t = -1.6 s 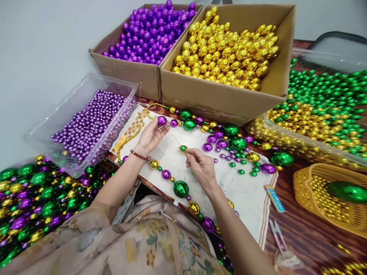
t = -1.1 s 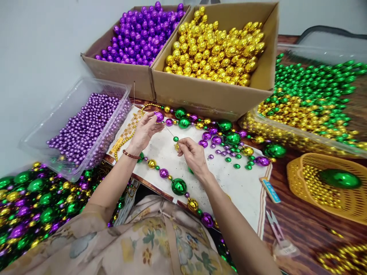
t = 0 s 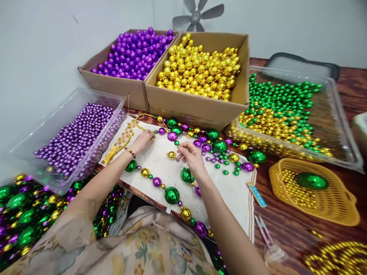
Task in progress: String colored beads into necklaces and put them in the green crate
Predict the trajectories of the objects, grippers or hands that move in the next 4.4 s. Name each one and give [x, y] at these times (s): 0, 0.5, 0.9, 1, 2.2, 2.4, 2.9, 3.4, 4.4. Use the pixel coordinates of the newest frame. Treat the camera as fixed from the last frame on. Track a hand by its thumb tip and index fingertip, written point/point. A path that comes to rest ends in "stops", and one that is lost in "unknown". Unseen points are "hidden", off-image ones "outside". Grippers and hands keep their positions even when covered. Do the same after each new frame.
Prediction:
long beading needle: [167, 128] [168, 131] [163, 138] [163, 138] [158, 133] [155, 126] [185, 116] [210, 103] [230, 119]
medium purple bead: [173, 137] [175, 139] [170, 145] [170, 145] [163, 142] [163, 141] [170, 143] [169, 148] [162, 157]
left hand: [153, 142]/[155, 140] [156, 130]/[157, 128] [150, 126]/[151, 125] [150, 126]/[150, 126] [159, 131]/[160, 132] [159, 126]/[162, 130] [181, 131]/[178, 137] [182, 138]/[180, 142] [161, 148]/[162, 150]
right hand: [178, 146]/[180, 148] [180, 150]/[181, 152] [178, 155]/[179, 157] [178, 155]/[179, 157] [170, 151]/[173, 148] [166, 150]/[171, 147] [182, 116]/[181, 121] [191, 115]/[189, 119] [211, 132]/[207, 136]

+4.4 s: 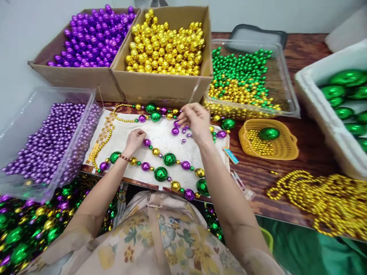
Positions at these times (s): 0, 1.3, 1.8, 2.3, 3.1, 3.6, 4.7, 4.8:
long beading needle: [194, 91] hidden hidden hidden [145, 134] [143, 135] [146, 132] [146, 132]
large green bead: [269, 134] [269, 134] [239, 132] [199, 129] [123, 118] [126, 118] [133, 117] [132, 117]
left hand: [144, 135]/[146, 136] [247, 135]/[250, 135] [279, 140]/[286, 133] [211, 129]/[208, 118] [110, 111]/[119, 114] [113, 111]/[121, 110] [122, 111]/[126, 107] [121, 112]/[127, 107]

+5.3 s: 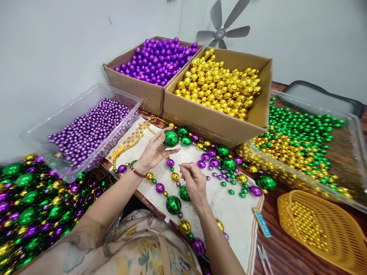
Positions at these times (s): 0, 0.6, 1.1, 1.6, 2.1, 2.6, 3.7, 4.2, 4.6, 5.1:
long beading needle: [176, 157] [176, 155] [182, 158] [182, 130] [193, 126] [199, 125] [214, 122] [214, 122] [208, 126] [214, 120]
large green bead: [170, 138] [169, 136] [181, 148] [190, 154] [199, 143] [204, 144] [217, 145] [219, 144] [213, 147] [215, 145]
left hand: [166, 133]/[171, 129] [167, 131]/[169, 128] [178, 145]/[181, 138] [188, 151]/[188, 142] [209, 183]/[211, 183] [210, 187]/[210, 185] [178, 153]/[177, 151] [210, 178]/[213, 181] [184, 167]/[184, 168] [172, 160]/[171, 162]
right hand: [182, 166]/[179, 168] [182, 168]/[178, 170] [184, 163]/[181, 165] [189, 161]/[188, 164] [200, 153]/[201, 155] [203, 153]/[204, 156] [215, 154]/[216, 157] [216, 156]/[218, 158] [209, 158]/[210, 159] [213, 157]/[210, 159]

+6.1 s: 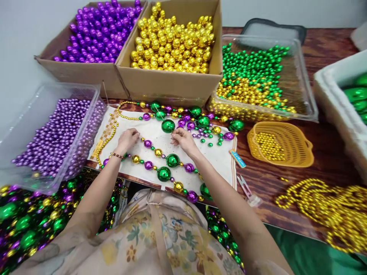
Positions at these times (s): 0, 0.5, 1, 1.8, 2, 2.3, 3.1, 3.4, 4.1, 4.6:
long beading needle: [158, 112] [153, 114] [135, 110] [144, 104] [152, 97] [155, 96] [159, 78] [145, 91] [143, 102] [138, 105]
large green bead: [168, 126] [161, 126] [143, 123] [139, 121] [138, 125] [136, 126] [138, 139] [131, 141] stops
left hand: [138, 134]/[139, 137] [135, 135]/[136, 138] [136, 117]/[139, 117] [145, 113]/[143, 115] [147, 118]/[146, 119] [145, 120]/[145, 121] [141, 133]/[144, 133] [131, 135]/[132, 135] [125, 136]/[125, 136] [124, 137]/[123, 137]
right hand: [169, 134]/[173, 135] [164, 134]/[168, 135] [149, 132]/[153, 133] [145, 112]/[148, 114] [147, 100]/[151, 103] [143, 110]/[150, 114] [156, 101]/[161, 106] [146, 116]/[149, 115] [147, 125]/[149, 124] [147, 127]/[148, 125]

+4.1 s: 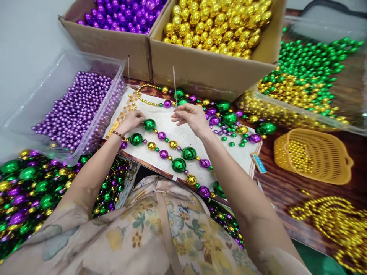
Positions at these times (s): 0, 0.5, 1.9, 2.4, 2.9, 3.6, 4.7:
long beading needle: [175, 86] [169, 88] [194, 85] [177, 92] [173, 104] [173, 115] [174, 115]
left hand: [144, 121]/[145, 121] [143, 121]/[142, 121] [143, 122]/[143, 122] [143, 121]/[144, 122] [151, 134]/[154, 133] [171, 156]/[179, 147] [174, 159]/[184, 150]
right hand: [174, 112]/[175, 111] [173, 114]/[174, 113] [182, 112]/[184, 111] [179, 117]/[180, 115] [177, 123]/[178, 122] [175, 127]/[177, 126] [176, 126]/[178, 125]

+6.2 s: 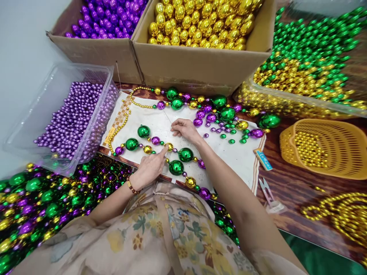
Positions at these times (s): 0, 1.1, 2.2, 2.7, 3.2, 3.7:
small purple bead: [206, 135] [206, 135] [206, 135] [201, 126] [196, 116] [140, 98]
left hand: [163, 159]/[165, 144] [147, 147]/[146, 134] [157, 96]/[160, 91] unknown

